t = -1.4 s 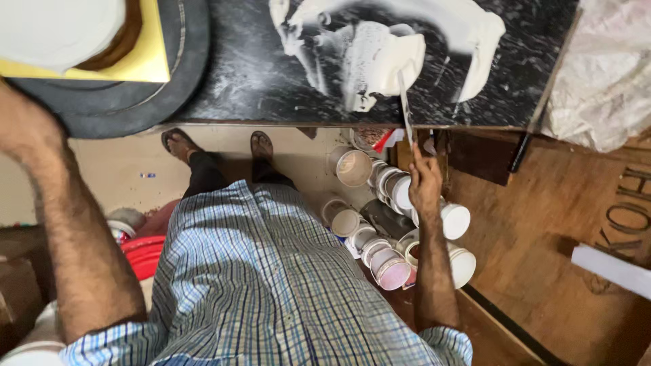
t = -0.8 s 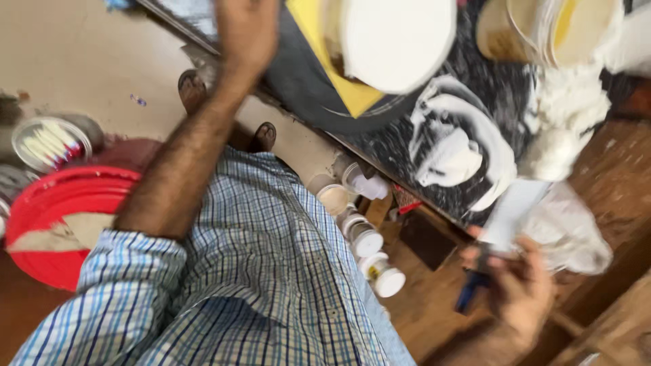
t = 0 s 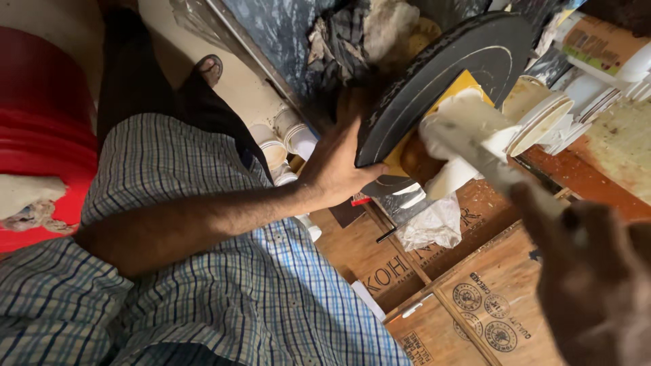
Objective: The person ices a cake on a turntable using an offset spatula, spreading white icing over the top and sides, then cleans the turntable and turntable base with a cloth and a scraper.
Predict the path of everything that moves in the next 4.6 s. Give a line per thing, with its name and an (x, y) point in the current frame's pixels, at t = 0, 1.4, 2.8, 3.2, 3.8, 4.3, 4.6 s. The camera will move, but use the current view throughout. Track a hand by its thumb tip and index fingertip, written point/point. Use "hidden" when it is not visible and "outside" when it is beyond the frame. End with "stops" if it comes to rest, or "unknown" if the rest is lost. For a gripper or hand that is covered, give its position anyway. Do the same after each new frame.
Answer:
blue-handled icing spatula: (514, 185) (461, 287) (402, 197) (397, 245) (446, 223) (426, 213) (423, 232)
black round cake turntable: (448, 91) (435, 156) (308, 50) (346, 107) (385, 156) (383, 142) (378, 156)
white iced cake on gold board: (463, 137) (453, 175) (302, 42) (359, 110) (403, 187) (398, 174) (393, 188)
left hand: (387, 166)/(360, 94) (397, 133)/(394, 89) (264, 43)/(263, 20) (254, 68)/(250, 55) (334, 218)/(327, 183) (332, 207)/(317, 167) (330, 206)/(312, 151)
right hand: (566, 229)/(522, 185) (477, 312)/(477, 294) (386, 217)/(399, 209) (396, 254)/(397, 238) (489, 278)/(477, 247) (466, 252)/(434, 227) (440, 279)/(421, 249)

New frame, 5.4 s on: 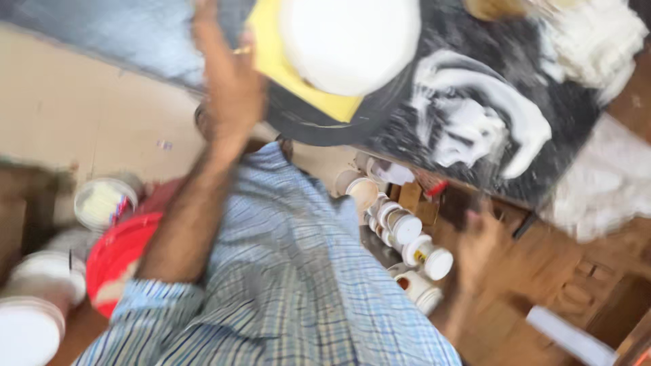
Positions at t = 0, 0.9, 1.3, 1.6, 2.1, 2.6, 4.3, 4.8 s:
blue-handled icing spatula: (486, 188) (447, 159) (456, 170) (451, 190) (384, 68) (306, 78) (311, 53) (330, 111)
black round cake turntable: (325, 46) (230, 6) (249, 31) (313, 56) (325, 49) (353, 55) (358, 56) (327, 60)
white iced cake on gold board: (344, 36) outside (247, 32) (325, 52) (344, 56) (375, 65) (379, 71) (346, 63)
left hand: (246, 34)/(206, 1) (120, 22)/(128, 30) (141, 25)/(137, 23) (213, 44)/(205, 46) (266, 54)/(251, 47) (294, 48)/(282, 48) (311, 64)/(274, 34) unknown
right hand: (473, 215)/(484, 198) (454, 188)/(457, 174) (454, 195)/(460, 177) (454, 214)/(451, 195) (443, 99)/(409, 69) (323, 91)/(303, 71) (325, 113)/(312, 91) (337, 143)/(325, 114)

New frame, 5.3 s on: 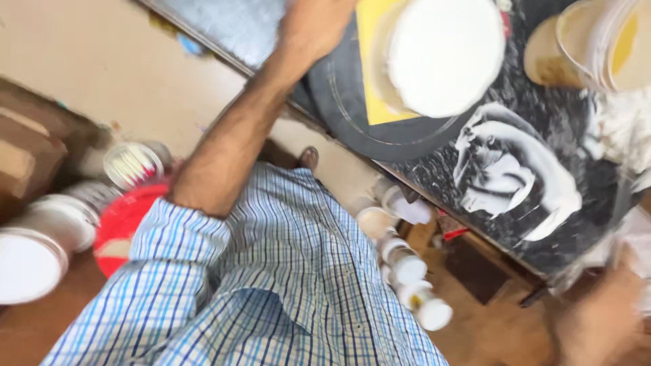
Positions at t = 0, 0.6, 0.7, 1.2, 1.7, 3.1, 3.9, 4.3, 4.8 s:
blue-handled icing spatula: (620, 219) (483, 232) (487, 222) (510, 217) (418, 165) (511, 144) (475, 132) (515, 137) (481, 110)
black round cake turntable: (407, 61) outside outside outside outside (411, 53) (420, 48) (411, 38) (413, 40)
white iced cake on gold board: (437, 53) outside outside outside outside (436, 50) (448, 54) (446, 46) (444, 47)
left hand: outside outside outside outside outside (330, 37)/outside (348, 63)/(356, 21) (339, 51)/outside (316, 56)/(308, 17)
right hand: (541, 280)/(621, 250) (462, 246)/(481, 240) (471, 234)/(489, 232) (494, 227)/(517, 226) (411, 188)/(425, 171) (472, 194)/(514, 170) (432, 137)/(480, 121) (487, 180)/(523, 150) (454, 155)/(483, 128)

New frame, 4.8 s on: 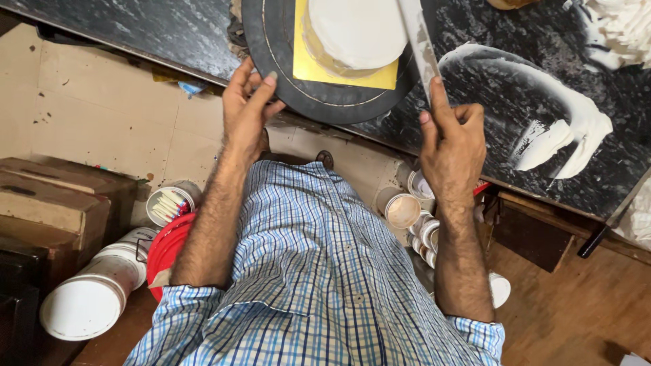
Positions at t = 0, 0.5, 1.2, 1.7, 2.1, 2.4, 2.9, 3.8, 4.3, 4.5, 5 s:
blue-handled icing spatula: (427, 66) (430, 66) (399, 91) (396, 102) (411, 87) (406, 88) (398, 98) (395, 93) (389, 90) (360, 88) (483, 152)
black round cake turntable: (338, 33) (341, 36) (349, 35) (350, 37) (348, 33) (354, 36) (347, 38) (356, 36) (353, 39) (364, 41) (342, 24)
white iced cake on gold board: (354, 25) (353, 26) (355, 25) (363, 32) (371, 26) (371, 24) (362, 33) (365, 30) (375, 25) (379, 22) (356, 12)
left hand: (272, 79)/(259, 52) (307, 120)/(302, 100) (279, 93)/(279, 82) (250, 5)/(264, 6) (300, 91)/(292, 84) (318, 142)/(314, 124) (259, 50)/(258, 39) (277, 92)/(249, 51) (336, 173)/(338, 137) (325, 145)/(311, 112) (282, 64)/(282, 57)
right hand: (423, 115)/(436, 81) (422, 112)/(436, 83) (396, 140)/(401, 109) (395, 147)/(399, 116) (413, 139)/(420, 106) (405, 138)/(409, 104) (389, 136)/(395, 106) (394, 137)/(400, 104) (390, 134)/(398, 100) (368, 133)/(375, 96) (477, 170)/(487, 157)

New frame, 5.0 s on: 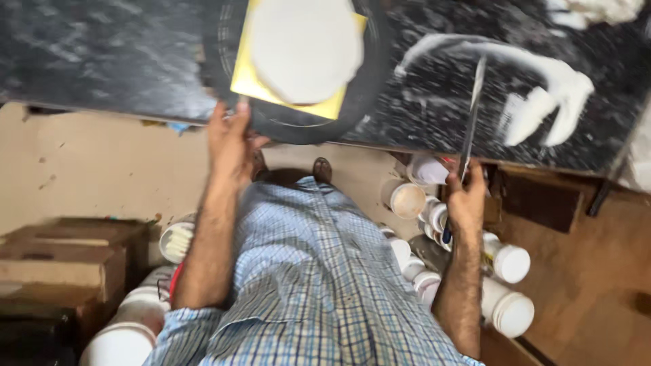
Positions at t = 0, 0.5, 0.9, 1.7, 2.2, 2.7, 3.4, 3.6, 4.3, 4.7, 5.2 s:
blue-handled icing spatula: (468, 142) (491, 132) (385, 115) (409, 145) (489, 146) stops
black round cake turntable: (295, 56) (296, 36) (288, 37) (344, 116) stops
white iced cake on gold board: (303, 46) (301, 27) (289, 30) (355, 120) stops
grey-brown cleaning cloth: (201, 66) hidden hidden hidden hidden (199, 147) (196, 51) (200, 53) (271, 131) (246, 191) (204, 184)
small metal scraper: hidden hidden hidden hidden hidden hidden outside outside (377, 156) (274, 203) (230, 208)
left hand: (245, 105)/(246, 97) (250, 108)/(253, 97) (241, 108)/(244, 97) (179, 132)/(194, 118) (261, 114)/(241, 90) (192, 139)/(195, 136) (225, 75)/(211, 71) (229, 79)/(216, 79) (251, 151)/(262, 132) (262, 182)/(255, 172) (192, 145)/(204, 141)
right hand: (455, 166)/(463, 151) (490, 150)/(507, 137) (409, 148)/(412, 131) (410, 191)/(417, 172) (359, 196)/(342, 179) (283, 205)/(247, 178) outside outside (382, 148)/(393, 140) (272, 199)/(271, 204) (234, 214)/(245, 212)

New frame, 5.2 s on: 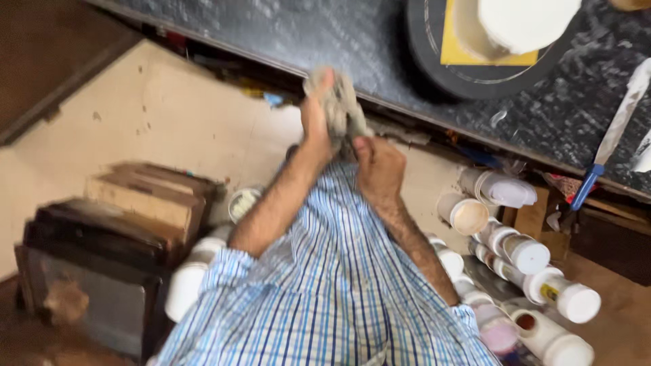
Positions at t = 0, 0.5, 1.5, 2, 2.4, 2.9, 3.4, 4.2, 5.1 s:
black round cake turntable: (493, 20) (493, 20) (493, 20) (493, 20) (493, 20) (493, 20) (493, 20) (434, 49) (440, 51)
white iced cake on gold board: (517, 18) (517, 18) (517, 18) (517, 18) (517, 18) (517, 18) (517, 18) (441, 45) (452, 53)
grey-brown cleaning cloth: (338, 105) (344, 116) (332, 96) (345, 95) (371, 116) (327, 114) (304, 63) (365, 21) (365, 21)
small metal scraper: (352, 137) (353, 132) (355, 122) (377, 130) (371, 148) (366, 133) (387, 156) (469, 148) (479, 150)
left hand: (324, 72)/(332, 72) (302, 102)/(331, 104) (329, 78)/(335, 82) (338, 82)/(341, 81) (371, 115)/(360, 104) (314, 82)/(330, 79) (274, 50)/(292, 38) (435, 102)/(416, 52) (435, 99)/(409, 46)
right hand: (359, 142)/(362, 146) (335, 142)/(328, 117) (392, 132)/(385, 154) (375, 136)/(379, 159) (376, 152)/(373, 156) (377, 133)/(371, 136) (399, 165)/(403, 161) (475, 148)/(471, 141) (488, 152)/(484, 148)

